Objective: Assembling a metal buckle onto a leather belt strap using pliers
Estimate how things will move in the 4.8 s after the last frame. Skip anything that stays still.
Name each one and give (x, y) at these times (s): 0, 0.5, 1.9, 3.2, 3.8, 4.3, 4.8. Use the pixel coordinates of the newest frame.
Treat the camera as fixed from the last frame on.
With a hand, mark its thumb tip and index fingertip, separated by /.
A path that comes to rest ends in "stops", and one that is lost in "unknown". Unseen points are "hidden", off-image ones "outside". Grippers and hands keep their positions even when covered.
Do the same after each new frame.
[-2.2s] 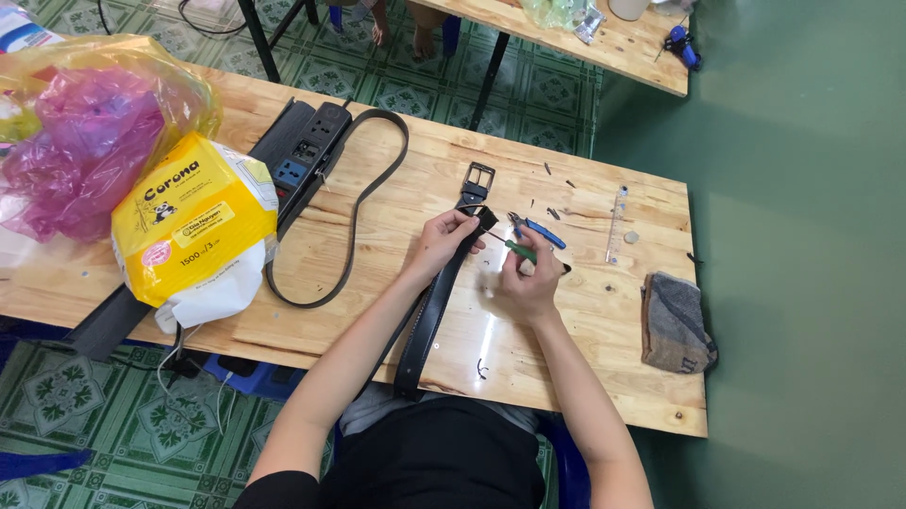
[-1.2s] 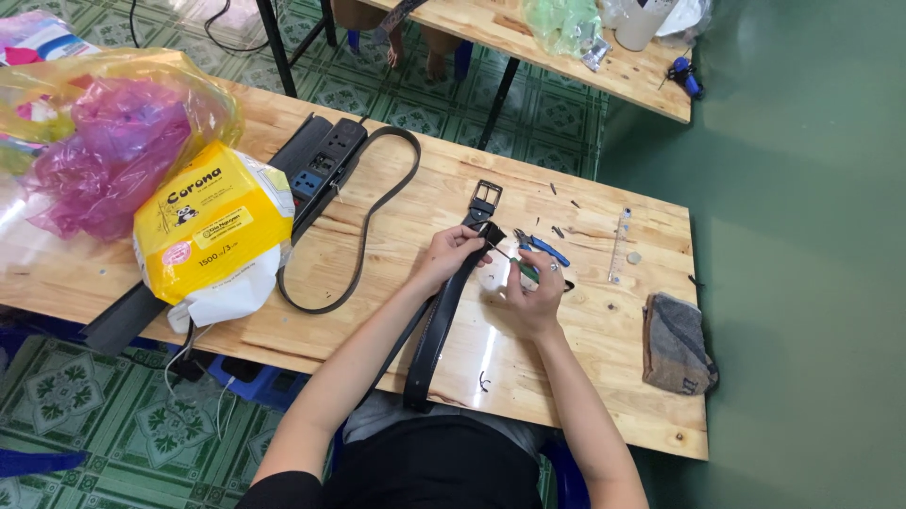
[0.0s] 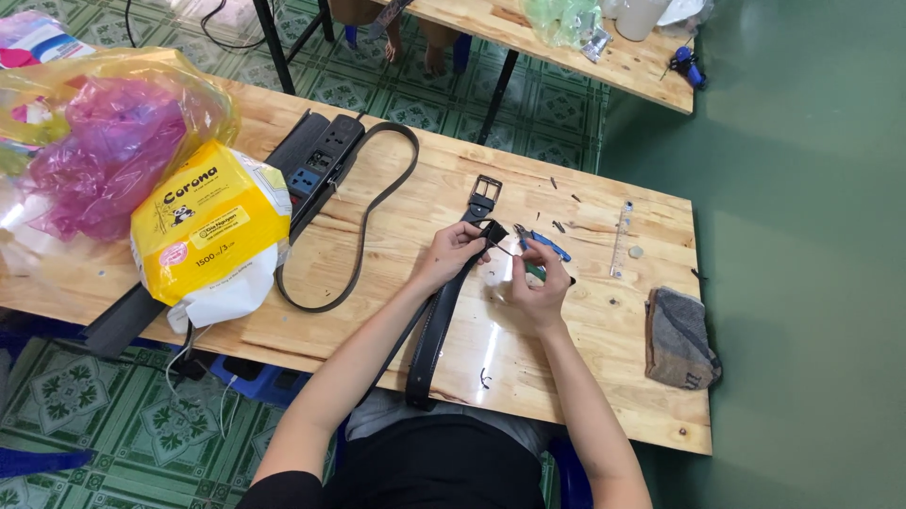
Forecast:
green-handled screwdriver: (528, 266) (530, 267) (537, 262) (578, 250) stops
left hand: (488, 242)/(487, 235) (489, 242)/(488, 235) (486, 238)/(480, 232) (496, 259)/(492, 251) (497, 266)/(506, 235) (498, 272)/(503, 258) (495, 266)/(498, 248)

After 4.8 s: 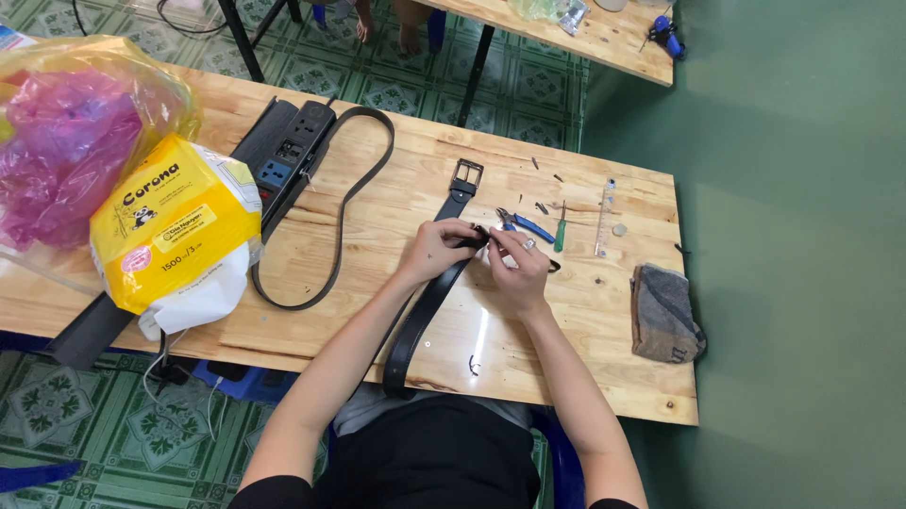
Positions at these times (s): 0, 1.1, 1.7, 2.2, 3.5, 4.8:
black leather belt with silver buckle: (428, 303) (444, 310) (435, 304) stops
left hand: (477, 252)/(479, 234) (471, 244)/(475, 226) (468, 239)/(473, 229) (463, 237)/(467, 230) (481, 249)/(484, 223) (492, 260)/(500, 237)
right hand: (493, 239)/(490, 230) (500, 235)/(500, 223) (498, 237)/(498, 229) (494, 239)/(496, 230) (488, 280)/(479, 270) (491, 253)/(506, 236)

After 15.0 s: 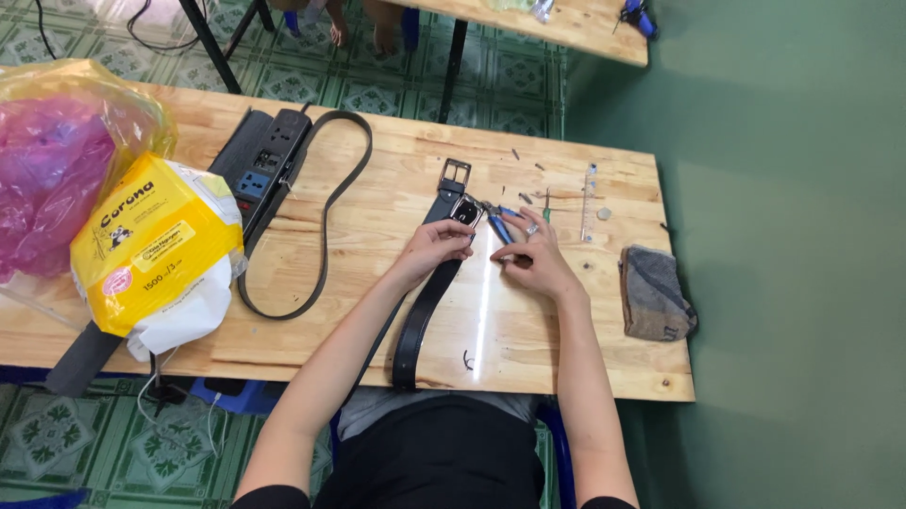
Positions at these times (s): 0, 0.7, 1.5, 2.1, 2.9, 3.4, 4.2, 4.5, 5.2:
small metal screw: (494, 259) (494, 247) hidden hidden (475, 249) (471, 248) (474, 248) (474, 245) (476, 239)
right hand: (504, 266)/(493, 257) (499, 253)/(494, 245) (477, 247)/(473, 238) (474, 250)/(469, 243) (476, 247)/(473, 243) (473, 247)/(473, 243) (476, 246)/(475, 242) stops

